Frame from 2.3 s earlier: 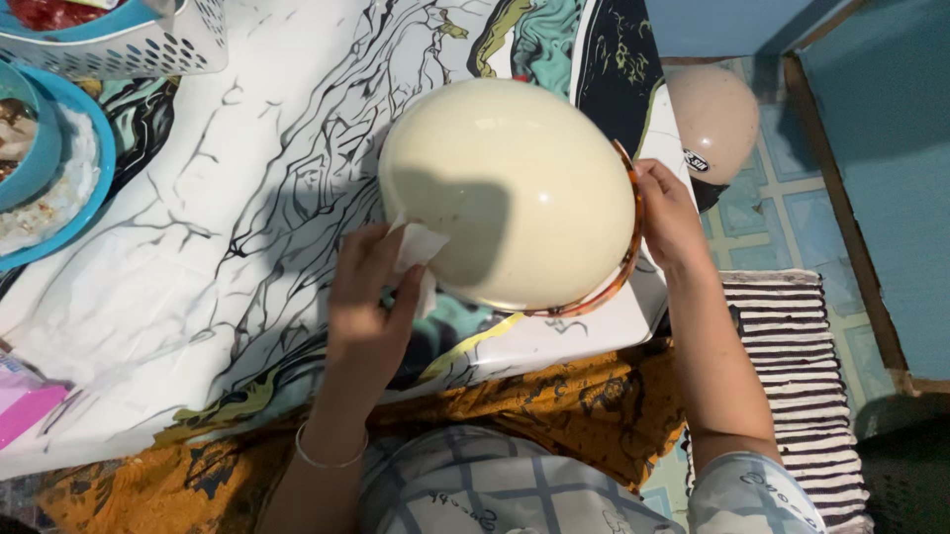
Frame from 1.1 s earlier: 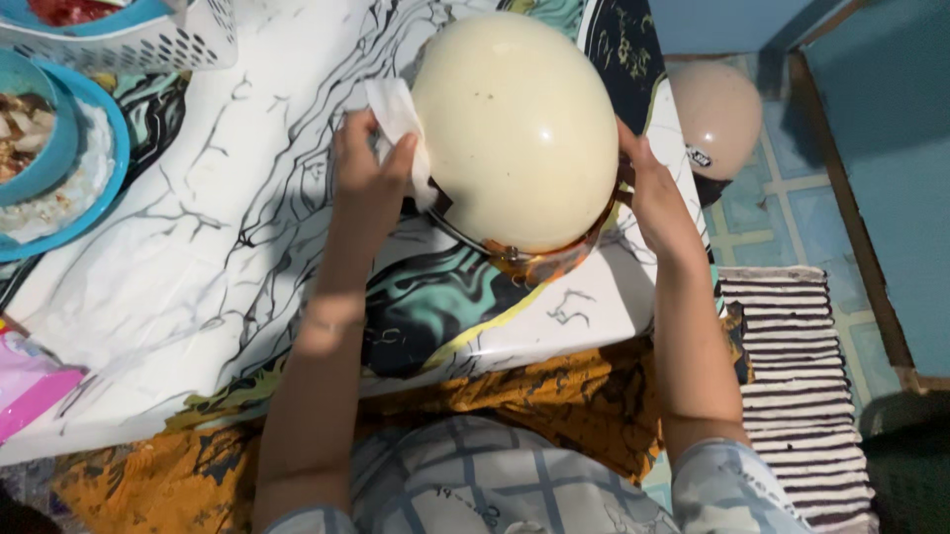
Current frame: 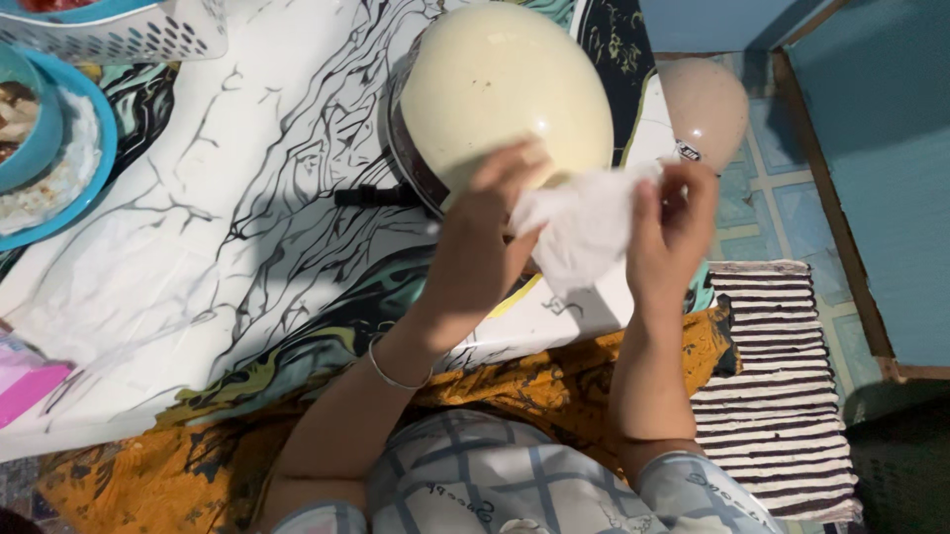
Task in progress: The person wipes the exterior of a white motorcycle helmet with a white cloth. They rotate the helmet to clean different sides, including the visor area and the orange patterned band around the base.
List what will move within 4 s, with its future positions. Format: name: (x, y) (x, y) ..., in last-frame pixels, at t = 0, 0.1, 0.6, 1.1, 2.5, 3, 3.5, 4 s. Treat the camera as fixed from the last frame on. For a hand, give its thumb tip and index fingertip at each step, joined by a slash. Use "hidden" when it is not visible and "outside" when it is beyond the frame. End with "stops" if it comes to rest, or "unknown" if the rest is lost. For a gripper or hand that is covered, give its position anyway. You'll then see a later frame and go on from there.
cream-white motorcycle helmet: (505, 119) (505, 119) (507, 117) (510, 114) (491, 144) (496, 155) stops
white wiping cloth: (582, 223) (571, 215) (522, 205) (473, 203) (560, 213) (550, 186) (548, 223) (567, 193)
left hand: (546, 230)/(550, 164) (536, 192)/(510, 112) (533, 58)/(526, 12) (530, 61)/(522, 15) (492, 102)/(496, 56) (496, 188)/(479, 118) (493, 187)/(474, 119) (492, 192)/(473, 126)
right hand: (639, 195)/(665, 173) (619, 181)/(652, 142) (515, 183)/(578, 144) (468, 203)/(501, 140) (542, 191)/(587, 138) (512, 196)/(527, 134) (569, 195)/(572, 148) (552, 208)/(554, 166)

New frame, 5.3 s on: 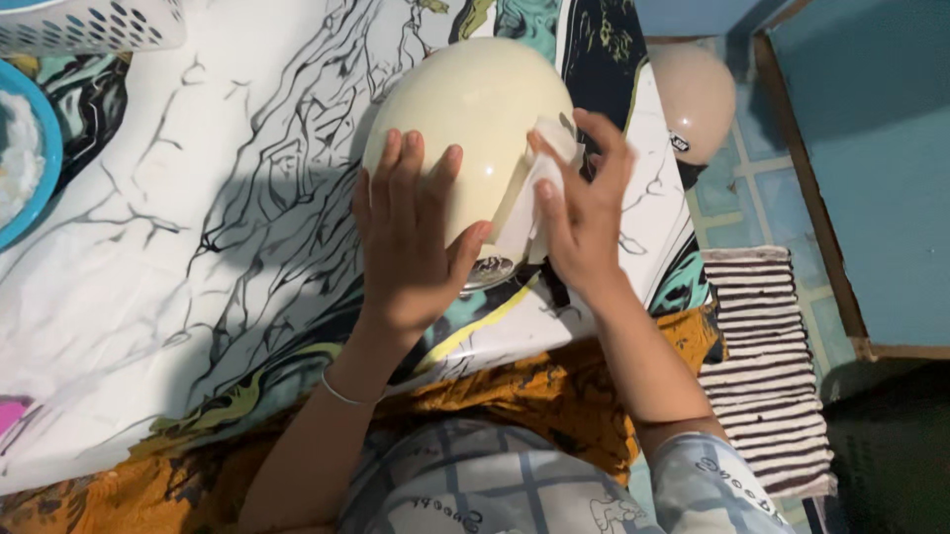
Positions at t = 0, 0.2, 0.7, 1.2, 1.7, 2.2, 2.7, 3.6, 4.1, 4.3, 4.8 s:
cream-white motorcycle helmet: (471, 159) (469, 166) (468, 157) (466, 171) (464, 167) (464, 173) (458, 180) (475, 167) (488, 163) (494, 161) (483, 172)
white wiping cloth: (534, 193) (533, 211) (561, 178) (559, 175) (551, 172) (553, 184) (562, 151) (492, 254) (502, 272) (470, 250) (511, 286)
left hand: (488, 229)/(451, 156) (491, 235)/(453, 159) (495, 238)/(454, 161) (494, 239)/(456, 169) (492, 239)/(452, 168) (488, 241)/(451, 171) (485, 249)/(448, 180) (523, 156)/(539, 106) (496, 130)/(507, 60) (514, 136)/(524, 63) (510, 147)/(504, 76)
right hand: (550, 189)/(542, 146) (540, 197)/(542, 172) (558, 191)/(572, 172) (555, 178)/(564, 156) (555, 172)/(568, 158) (551, 181)/(565, 164) (562, 143)/(569, 128) (481, 292)/(470, 243) (480, 300)/(454, 271) (485, 242)/(485, 189) (508, 312)/(482, 286)

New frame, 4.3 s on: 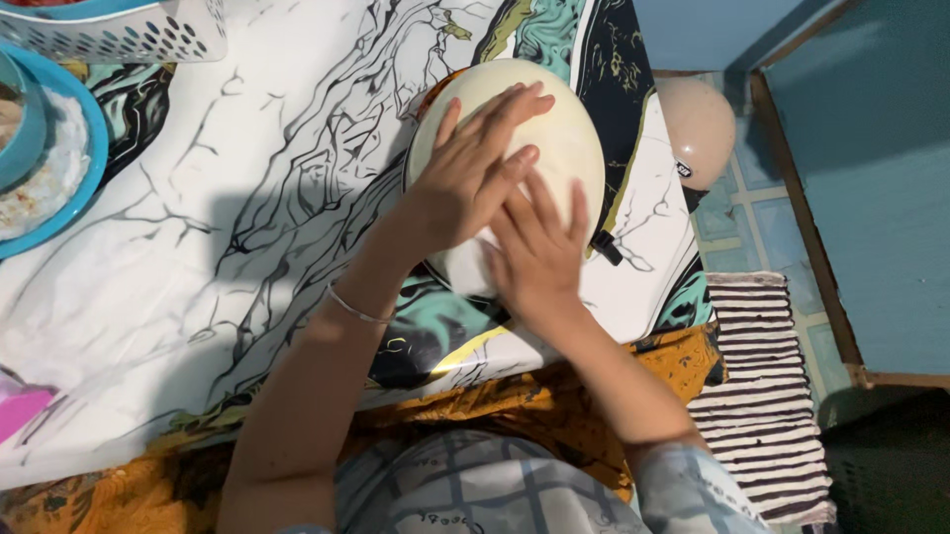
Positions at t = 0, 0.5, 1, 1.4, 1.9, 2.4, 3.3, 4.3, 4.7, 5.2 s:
cream-white motorcycle helmet: (505, 175) (494, 185) (492, 171) (495, 168) (495, 168) (500, 177) (441, 243) (441, 247) (443, 236) (442, 231)
white wiping cloth: (478, 260) (515, 296) (524, 267) (513, 296) (519, 299) (588, 222) (527, 209) (500, 307) (538, 278) (545, 271)
left hand: (525, 152)/(535, 85) (520, 162)/(516, 97) (515, 161)/(514, 93) (510, 160)/(508, 93) (596, 173)/(551, 84) (550, 215)/(555, 128) (491, 237)/(497, 163) (499, 225)/(495, 157) (498, 221)/(489, 159) (494, 211)/(490, 146)
right hand: (493, 252)/(494, 201) (512, 321)/(487, 295) (499, 309)/(552, 250) (490, 331)/(554, 279) (484, 331)/(535, 279) (597, 218)/(593, 183) (540, 269)/(516, 236) (501, 342)/(489, 305) (544, 288)/(533, 251) (552, 235)/(552, 223)

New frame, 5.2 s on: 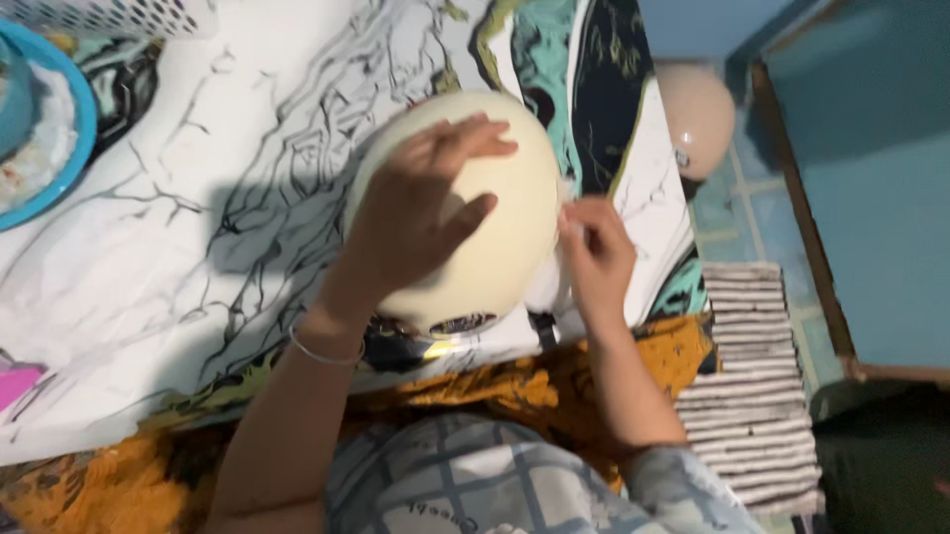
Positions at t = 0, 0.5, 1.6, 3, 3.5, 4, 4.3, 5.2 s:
cream-white motorcycle helmet: (456, 211) (452, 205) (449, 213) (466, 212) (464, 207) (452, 193) (489, 205) (455, 201)
white wiping cloth: (552, 260) (565, 249) (557, 267) (516, 87) (536, 271) (516, 308) (498, 340) (489, 200)
left hand: (511, 193)/(511, 125) (509, 203)/(507, 135) (508, 208)/(505, 142) (470, 226)/(474, 104) (477, 167)/(411, 96) (539, 249)/(473, 166) (448, 166)/(424, 87) (433, 175)/(410, 85)
right hand: (562, 224)/(562, 212) (570, 227)/(578, 228) (562, 223)/(571, 228) (538, 137)/(509, 100) (531, 289)/(552, 234) (553, 85)/(508, 81) (517, 380)/(509, 300) (552, 252)/(560, 243)

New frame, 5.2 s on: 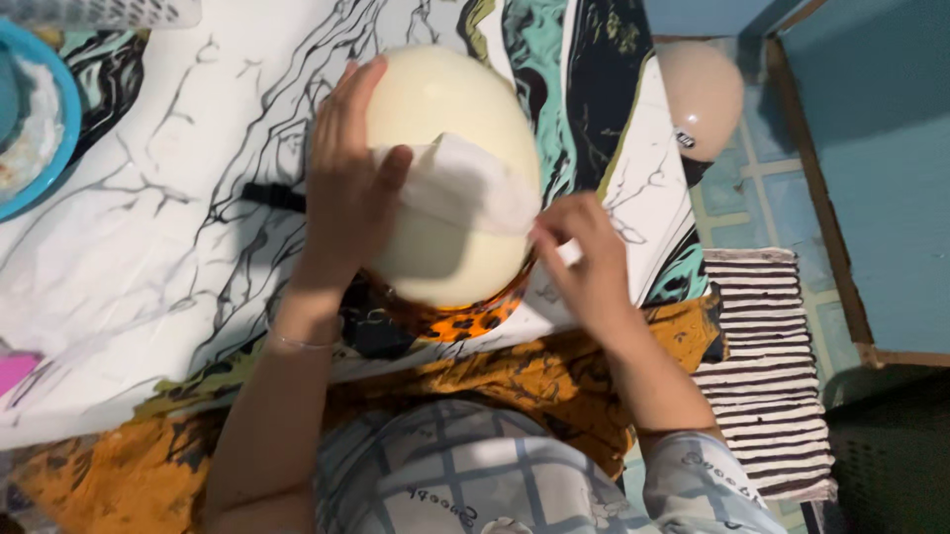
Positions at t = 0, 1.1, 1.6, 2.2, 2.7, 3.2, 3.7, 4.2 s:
cream-white motorcycle helmet: (426, 185) (476, 153) (469, 154) (434, 200) (435, 224) (432, 229) (447, 205) (455, 202)
white wiping cloth: (463, 184) (496, 302) (511, 279) (546, 257) (510, 308) (552, 185) (524, 162) (531, 302)
left hand: (398, 157)/(378, 69) (598, 202)/(583, 124) (592, 206)/(571, 149) (513, 271)/(524, 222) (471, 235)/(434, 132) (471, 245)/(441, 138) (450, 205)/(466, 104) (517, 211)/(485, 115)
right hand: (533, 235)/(541, 226) (506, 292)/(512, 274) (527, 277)/(534, 264) (543, 248)/(546, 229) (512, 281)/(523, 280) (543, 207)/(540, 180) (522, 211)/(520, 148) (535, 312)/(516, 304)

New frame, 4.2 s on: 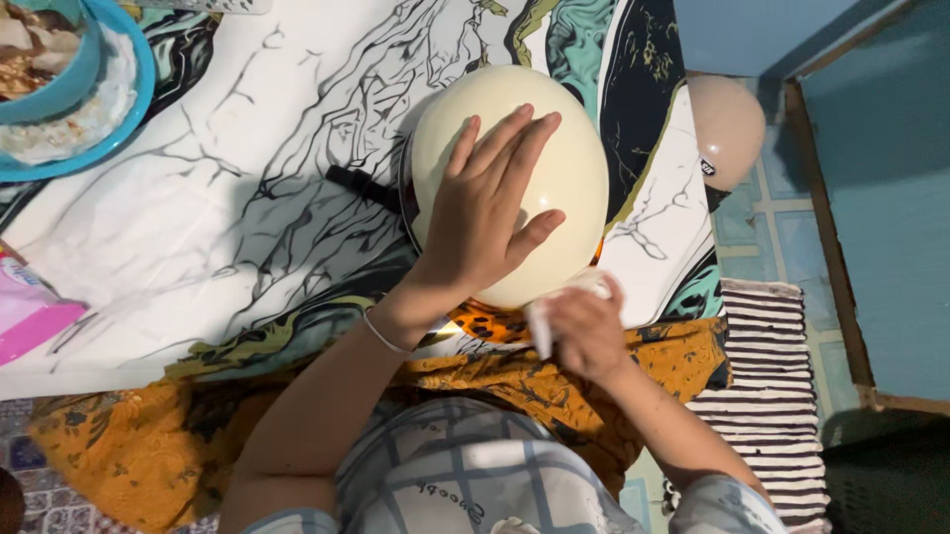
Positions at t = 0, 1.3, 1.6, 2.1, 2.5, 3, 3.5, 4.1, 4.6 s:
white wiping cloth: (561, 304) (452, 304) (551, 231) (459, 274) (478, 296) (524, 300) (580, 286) (575, 234) (582, 219)
left hand: (569, 210)/(546, 116) (559, 204)/(561, 141) (567, 174)/(565, 138) (577, 174)/(562, 136) (572, 175)/(561, 137) (574, 186)/(559, 135) (574, 200)/(558, 133) (557, 216)/(541, 134) (536, 270)/(543, 179)
right hand: (563, 315)/(547, 305) (475, 321)/(468, 295) (552, 266)/(551, 211) (474, 340)/(461, 302) (504, 323)/(477, 291) (532, 303)/(534, 290) (577, 292)/(593, 249) (587, 225)/(592, 191) (588, 218)/(583, 190)

